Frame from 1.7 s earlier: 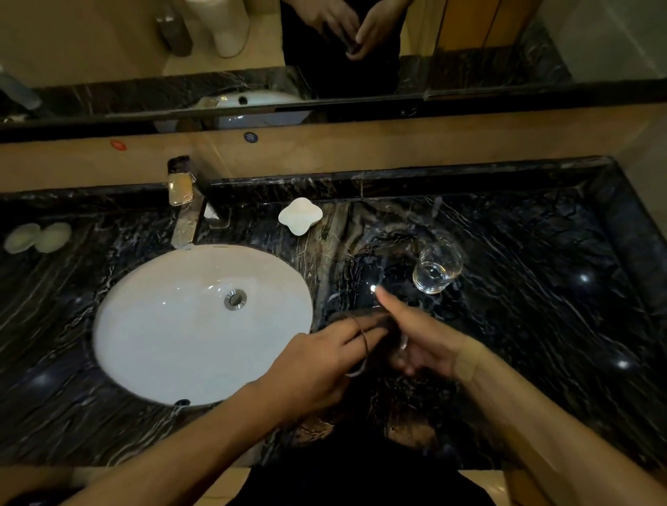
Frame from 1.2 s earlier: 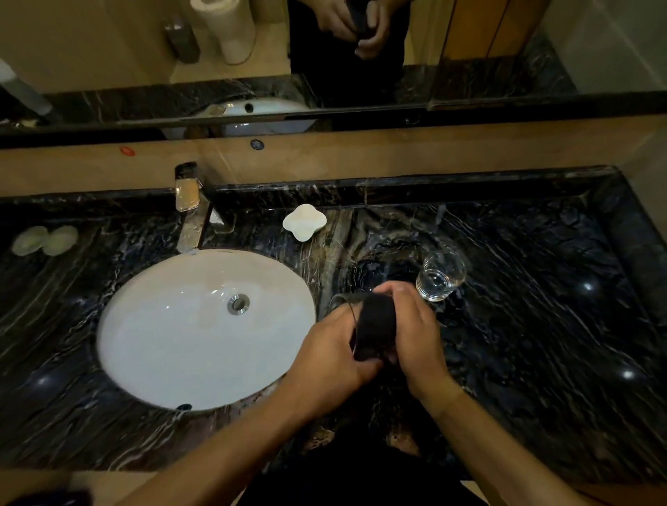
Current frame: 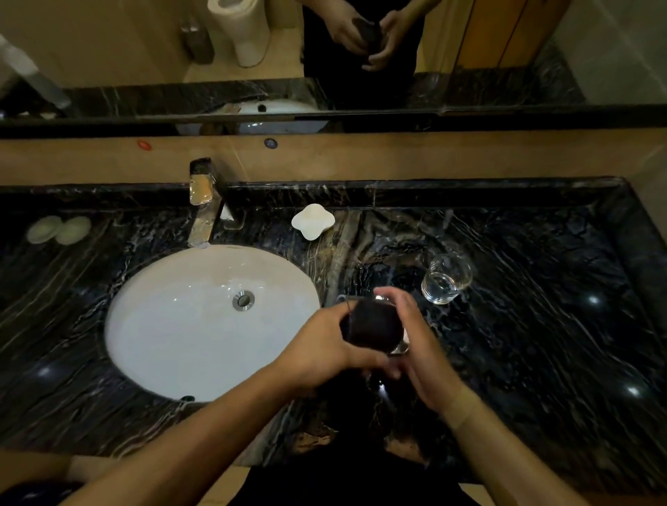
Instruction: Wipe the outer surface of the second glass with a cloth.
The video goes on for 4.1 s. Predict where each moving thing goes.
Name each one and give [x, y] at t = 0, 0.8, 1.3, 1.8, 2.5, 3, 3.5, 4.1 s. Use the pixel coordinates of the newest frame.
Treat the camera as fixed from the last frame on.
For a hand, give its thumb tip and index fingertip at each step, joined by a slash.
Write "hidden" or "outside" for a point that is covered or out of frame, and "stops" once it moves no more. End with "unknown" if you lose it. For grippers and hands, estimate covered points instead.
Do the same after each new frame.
clear drinking glass: [375, 324] [378, 325] [380, 355] [372, 326] [368, 324] [367, 315] [378, 347] [376, 355]
dark cloth: [373, 324] [378, 325] [382, 358] [384, 328] [371, 327] [364, 313] [374, 353] [376, 360]
left hand: [387, 362]/[382, 313] [389, 361]/[386, 318] [357, 366]/[395, 341] [393, 360]/[389, 323] [390, 365]/[380, 322] [385, 343]/[380, 311] [375, 383]/[395, 333] [369, 384]/[383, 340]
right hand: [395, 293]/[372, 292] [395, 301]/[383, 299] [371, 315]/[362, 338] [388, 297]/[377, 307] [384, 293]/[370, 302] [384, 298]/[374, 290] [372, 303]/[354, 331] [372, 314]/[352, 342]

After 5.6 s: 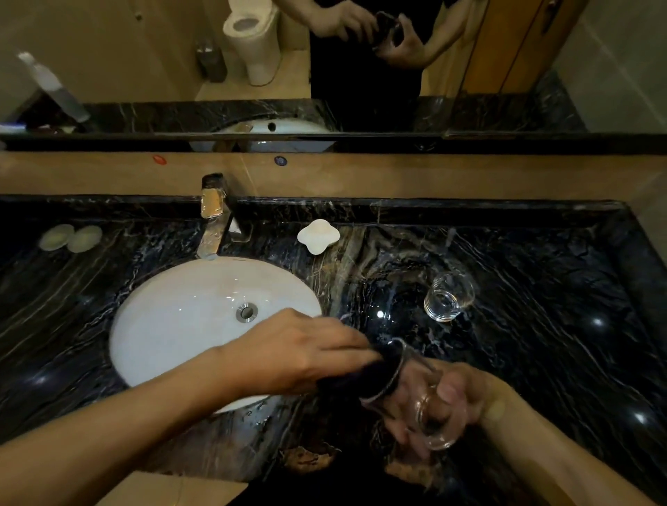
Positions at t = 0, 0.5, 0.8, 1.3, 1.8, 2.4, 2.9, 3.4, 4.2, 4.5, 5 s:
clear drinking glass: [415, 396] [401, 315] [397, 313] [378, 316] [391, 305] [395, 316] [386, 318] [388, 323] [394, 322] [380, 323] [389, 322]
dark cloth: hidden [366, 308] [359, 307] [349, 294] [369, 332] [355, 291] [350, 311] [353, 308] [359, 314] [341, 312] [353, 311]
right hand: outside/[413, 479] [387, 289]/[382, 291] [383, 292]/[389, 285] [396, 277]/[380, 280] [414, 279]/[374, 288] [421, 286]/[407, 280] [409, 277]/[368, 289] [382, 282]/[389, 286] [384, 283]/[371, 293] [399, 286]/[358, 296] [382, 281]/[367, 292]

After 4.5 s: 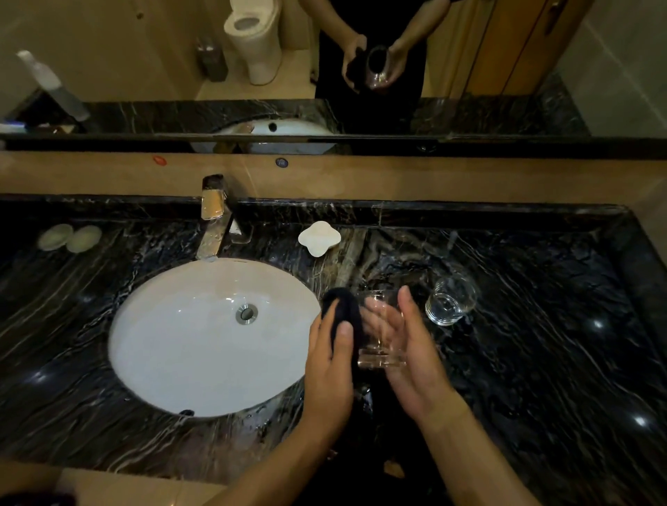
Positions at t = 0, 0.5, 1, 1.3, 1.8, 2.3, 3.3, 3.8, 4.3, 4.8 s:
clear drinking glass: [382, 329] [391, 328] [369, 329] [385, 328] [357, 333] [377, 331] [376, 335] [378, 344] [396, 346] [385, 348]
dark cloth: [343, 317] [356, 316] [337, 305] [347, 316] [337, 316] [340, 310] [343, 352] [346, 356] [289, 333] [291, 255]
left hand: [349, 316]/[346, 293] [369, 333]/[367, 295] [336, 295]/[339, 279] [356, 323]/[357, 292] [325, 298]/[346, 310] [344, 308]/[347, 290] [343, 331]/[382, 333] [347, 337]/[385, 340] [283, 330]/[298, 319] [288, 232]/[271, 214]
right hand: [401, 291]/[360, 301] [385, 287]/[369, 296] [390, 292]/[366, 292] [380, 287]/[371, 297] [383, 294]/[367, 290] [373, 301]/[353, 311] [344, 358]/[380, 300] [348, 372]/[378, 308] [366, 355]/[405, 317] [352, 349]/[403, 325]

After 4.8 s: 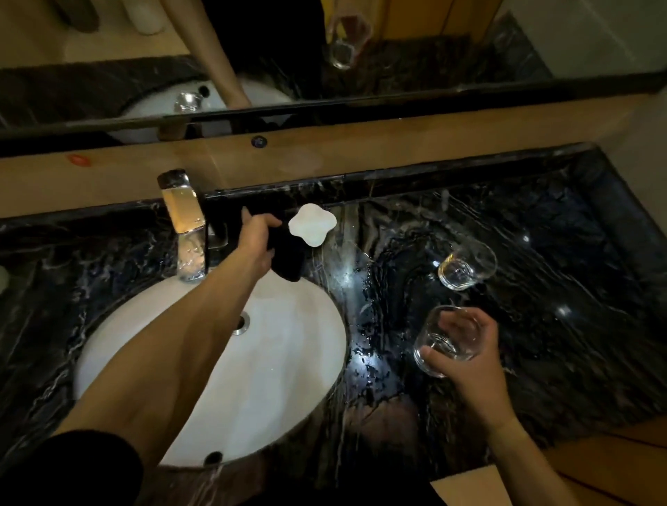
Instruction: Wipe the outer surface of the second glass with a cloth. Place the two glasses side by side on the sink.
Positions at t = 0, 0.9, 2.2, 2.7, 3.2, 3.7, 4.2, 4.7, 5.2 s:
clear drinking glass: [447, 340] [559, 401] outside outside outside outside outside outside outside
clear drinking glass: [467, 265] [467, 265] outside outside outside outside outside outside outside
left hand: [280, 226]/[248, 206] [493, 301]/[464, 227] outside outside outside outside outside outside outside
right hand: [418, 352]/[452, 309] [528, 408]/[565, 372] outside outside outside outside outside outside outside

